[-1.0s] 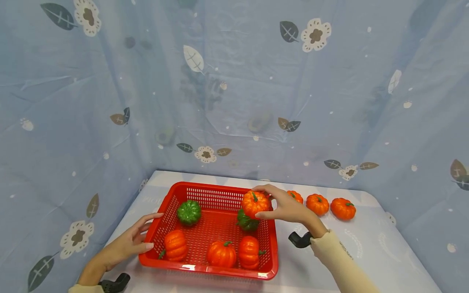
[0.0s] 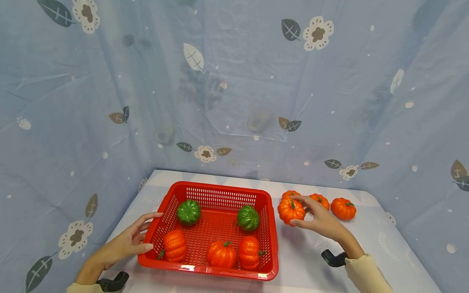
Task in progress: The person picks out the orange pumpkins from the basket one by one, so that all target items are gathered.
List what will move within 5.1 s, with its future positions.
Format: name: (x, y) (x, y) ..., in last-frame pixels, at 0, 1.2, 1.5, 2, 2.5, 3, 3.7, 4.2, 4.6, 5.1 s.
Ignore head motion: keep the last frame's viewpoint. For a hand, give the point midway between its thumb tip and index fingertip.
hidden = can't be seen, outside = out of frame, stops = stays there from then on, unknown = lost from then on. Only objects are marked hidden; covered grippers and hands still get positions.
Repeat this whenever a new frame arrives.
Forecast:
orange pumpkin: (291, 212) (299, 226) stops
right hand: (289, 210) (298, 224) (298, 221) (299, 218) (300, 199) (275, 196) (224, 205) (190, 226) (176, 241) (162, 249)

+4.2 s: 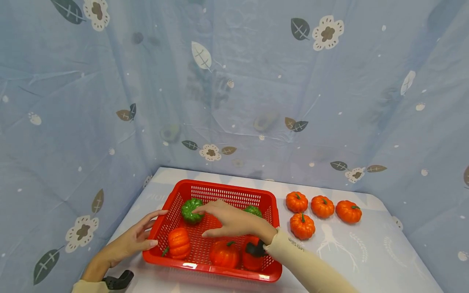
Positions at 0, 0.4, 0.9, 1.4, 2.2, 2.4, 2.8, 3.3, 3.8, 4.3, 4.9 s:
orange pumpkin: (179, 243) (179, 243) (178, 244) (182, 242) (188, 234) (191, 227) (201, 221) (215, 213) (232, 211) (250, 211) (279, 209)
right hand: (195, 225) (181, 239) (167, 247) (177, 247) (181, 236) (183, 229) (192, 222) (207, 213) (226, 209) (244, 209) (277, 207)

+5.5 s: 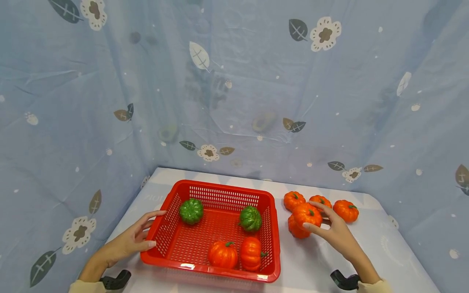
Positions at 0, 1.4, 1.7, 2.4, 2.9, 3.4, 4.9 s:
orange pumpkin: (307, 217) (328, 227) stops
right hand: (306, 213) (327, 223) (327, 224) (334, 206) (306, 197) (267, 196) (215, 257)

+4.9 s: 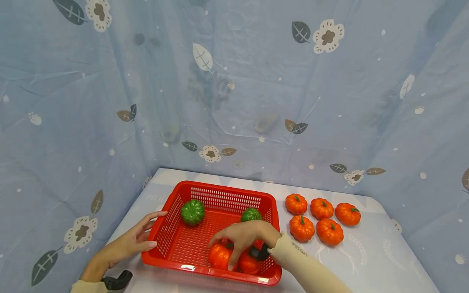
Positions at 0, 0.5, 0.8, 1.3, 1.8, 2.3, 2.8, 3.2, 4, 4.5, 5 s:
orange pumpkin: (222, 256) (221, 249) (222, 237) (234, 222) (252, 219) (268, 218) (286, 222) (304, 225) (341, 230) (355, 232) (361, 236)
right hand: (216, 258) (216, 251) (216, 239) (228, 221) (247, 216) (264, 216) (282, 220) (301, 222) (337, 226) (353, 227) (360, 229)

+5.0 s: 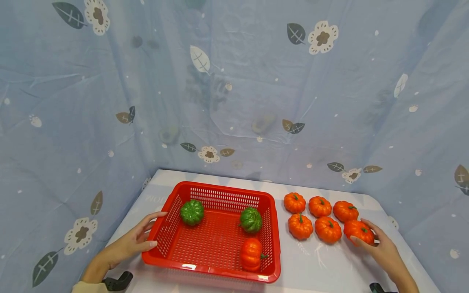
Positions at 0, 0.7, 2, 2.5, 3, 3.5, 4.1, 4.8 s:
orange pumpkin: (251, 255) (251, 255) (251, 255) (251, 255) (251, 255) (251, 255) (241, 249) (231, 252)
right hand: (357, 227) (355, 229) (333, 209) (295, 207) (258, 217) (240, 245) (227, 239) (223, 253)

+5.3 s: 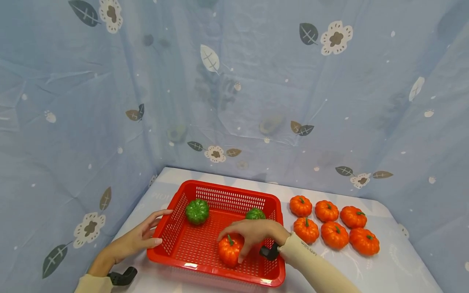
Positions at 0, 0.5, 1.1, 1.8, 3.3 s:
orange pumpkin: (231, 251) (227, 239) (241, 222) (274, 218) (311, 249)
right hand: (225, 251) (220, 239) (236, 222) (270, 217) (308, 246)

